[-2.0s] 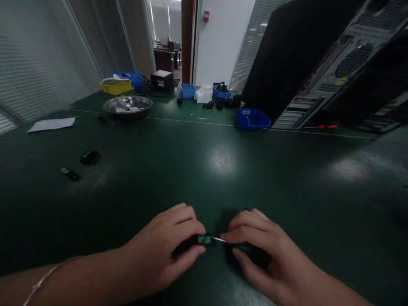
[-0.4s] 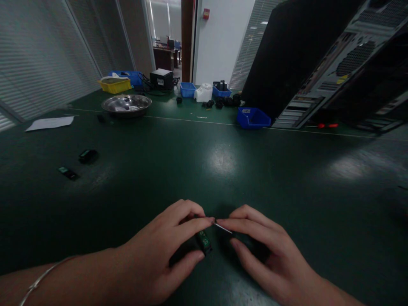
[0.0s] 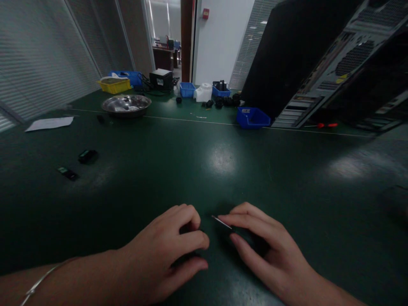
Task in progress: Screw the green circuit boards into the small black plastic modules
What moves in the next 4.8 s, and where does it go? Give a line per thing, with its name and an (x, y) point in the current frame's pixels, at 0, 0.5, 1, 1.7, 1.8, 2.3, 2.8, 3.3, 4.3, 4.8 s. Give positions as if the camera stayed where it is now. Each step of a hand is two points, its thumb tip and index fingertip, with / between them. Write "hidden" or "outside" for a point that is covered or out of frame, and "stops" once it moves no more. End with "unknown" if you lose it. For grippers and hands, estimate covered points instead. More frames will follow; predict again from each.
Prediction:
green-handled screwdriver: (241, 233) (237, 247) (236, 246) (236, 243) (236, 243) (231, 244) (235, 252) (241, 223) (232, 230) (240, 220)
small green circuit board: (203, 238) (201, 236) (200, 238) (200, 234) (200, 232) (201, 229) (195, 241) (192, 242) (202, 272) (210, 298)
left hand: (196, 258)/(204, 256) (197, 243)/(207, 239) (196, 243)/(206, 240) (196, 237)/(207, 234) (197, 236)/(208, 233) (199, 235)/(208, 233) (188, 238)/(210, 236) (189, 254)/(195, 230) (197, 284)/(204, 295) outside
right hand: (234, 237)/(216, 221) (231, 251)/(212, 239) (234, 251)/(212, 244) (232, 247)/(211, 243) (231, 246)/(211, 242) (231, 246)/(209, 229) (237, 259)/(213, 246) (237, 226)/(221, 213) (244, 289)/(216, 290) outside/(209, 283)

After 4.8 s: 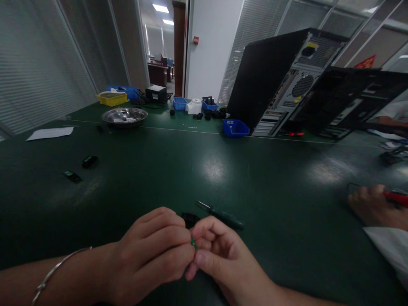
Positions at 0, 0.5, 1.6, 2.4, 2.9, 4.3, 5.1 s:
green-handled screwdriver: (221, 215) (221, 215) (221, 215) (221, 215) (221, 215) (224, 207) (256, 209)
small black plastic module: (191, 219) (191, 219) (193, 236) (193, 237) hidden (194, 242) (138, 181)
small green circuit board: (194, 244) (214, 217) (195, 237) (195, 238) hidden (197, 248) hidden
left hand: (181, 259)/(197, 263) (193, 233)/(196, 216) (191, 251)/(206, 214) (195, 252)/(207, 214) (195, 248)/(196, 244) (194, 250)/(200, 248) (147, 174)/(153, 163)
right hand: (196, 262)/(194, 239) (215, 225)/(214, 216) (201, 249)/(194, 234) (201, 250)/(194, 237) (195, 249)/(194, 237) (221, 216)/(215, 195) (241, 197)/(240, 208)

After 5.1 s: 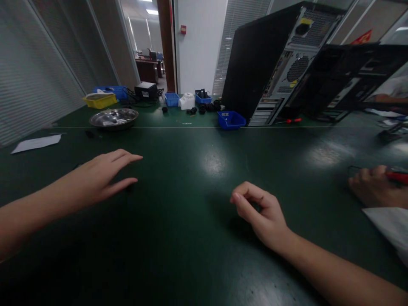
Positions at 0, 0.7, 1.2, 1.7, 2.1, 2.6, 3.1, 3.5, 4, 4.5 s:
green-handled screwdriver: (254, 206) (251, 199) (228, 213) (217, 221) (213, 234) (215, 227) (214, 230) (214, 230) (211, 234) (210, 232)
small black plastic module: (129, 186) (130, 177) (178, 228) (180, 232) (178, 231) (179, 231) (179, 230) (179, 233) (180, 230) (181, 227)
left hand: (139, 178)/(145, 166) (140, 179)/(136, 172) (184, 242)/(189, 232) (183, 238)/(190, 232) (184, 237)/(191, 231) (184, 239)/(190, 233) (184, 238)/(191, 233) (185, 238)/(189, 233) (185, 238)/(191, 234) (188, 234)/(193, 231)
right hand: (238, 194)/(237, 204) (236, 192)/(234, 206) (219, 217)/(208, 204) (217, 225)/(197, 211) (212, 234)/(195, 227) (215, 231)/(196, 225) (214, 233)/(196, 227) (208, 236)/(192, 226) (207, 236)/(188, 227) (207, 234)/(187, 225)

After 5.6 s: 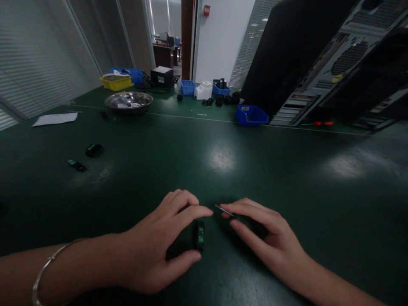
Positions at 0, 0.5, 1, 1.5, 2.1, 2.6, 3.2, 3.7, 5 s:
green-handled screwdriver: (241, 219) (239, 227) (235, 231) (235, 232) (231, 231) (228, 231) (236, 220) (240, 208) (231, 214)
small black plastic module: (200, 235) (201, 226) (198, 225) (198, 226) (199, 224) (200, 226) (200, 228) (199, 227) hidden
small green circuit board: (201, 235) (202, 225) (202, 226) (202, 226) (201, 225) (184, 179) (172, 176) (173, 177) (209, 251)
left hand: (193, 252)/(216, 222) (193, 233)/(205, 221) (197, 232)/(200, 228) (197, 229)/(199, 229) (196, 230)/(202, 229) (198, 231)/(202, 232) (195, 237)/(203, 227) (173, 183)/(175, 172) (194, 232)/(206, 232)
right hand: (233, 223)/(218, 210) (232, 228)/(214, 219) (231, 233)/(214, 229) (230, 233)/(212, 228) (228, 233)/(208, 223) (227, 234)/(206, 225) (233, 224)/(216, 212) (240, 212)/(226, 204) (221, 252)/(214, 256)

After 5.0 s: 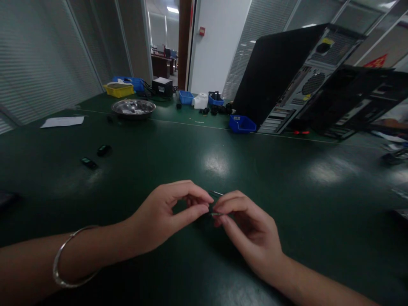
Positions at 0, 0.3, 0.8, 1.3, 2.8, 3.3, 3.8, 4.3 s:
small black plastic module: hidden (201, 214) (207, 223) (208, 217) hidden hidden (214, 217) (215, 218)
small green circuit board: (215, 213) (230, 199) (223, 206) (213, 214) hidden hidden (217, 217) (218, 218)
left hand: (202, 206)/(211, 205) (202, 219)/(210, 213) (205, 230)/(214, 226) (204, 238)/(206, 210) (207, 240)/(214, 210) (208, 228)/(211, 211) (204, 220)/(212, 228) (197, 221)/(214, 225)
right hand: (223, 216)/(219, 216) (234, 204)/(237, 211) (224, 214)/(224, 211) (218, 225)/(209, 211) (217, 221)/(203, 207) (214, 227)/(200, 212) (219, 225)/(211, 199) (219, 228)/(211, 194)

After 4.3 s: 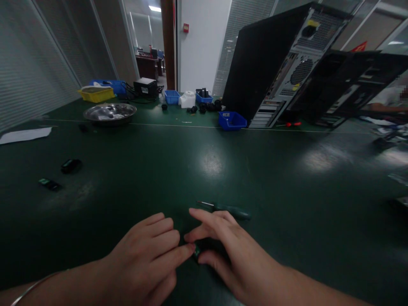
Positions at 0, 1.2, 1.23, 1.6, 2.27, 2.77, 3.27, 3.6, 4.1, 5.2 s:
green-handled screwdriver: (226, 209) (226, 209) (226, 209) (226, 209) (235, 202) (254, 201) (264, 207) (262, 206) (258, 204) (227, 222)
small black plastic module: (194, 249) hidden hidden (195, 252) (131, 191) (106, 167) (107, 169) (107, 169) hidden (197, 239)
small green circuit board: (197, 251) hidden hidden (197, 253) hidden hidden (105, 167) (105, 167) hidden (201, 238)
left hand: (173, 254)/(196, 255) (182, 266)/(193, 260) (183, 268)/(192, 262) (188, 270)/(198, 257) (183, 248)/(200, 247) (112, 169)/(116, 164) (145, 209)/(140, 217) (144, 209)/(140, 217) (125, 187)/(144, 179) (197, 264)/(204, 236)
right hand: (205, 254)/(189, 216) (202, 262)/(196, 267) (202, 262)/(196, 267) (215, 247)/(202, 244) (231, 206)/(224, 201) (237, 193)/(248, 204) (257, 179)/(261, 206) (246, 182)/(253, 209) (235, 190)/(247, 214) (221, 227)/(202, 218)

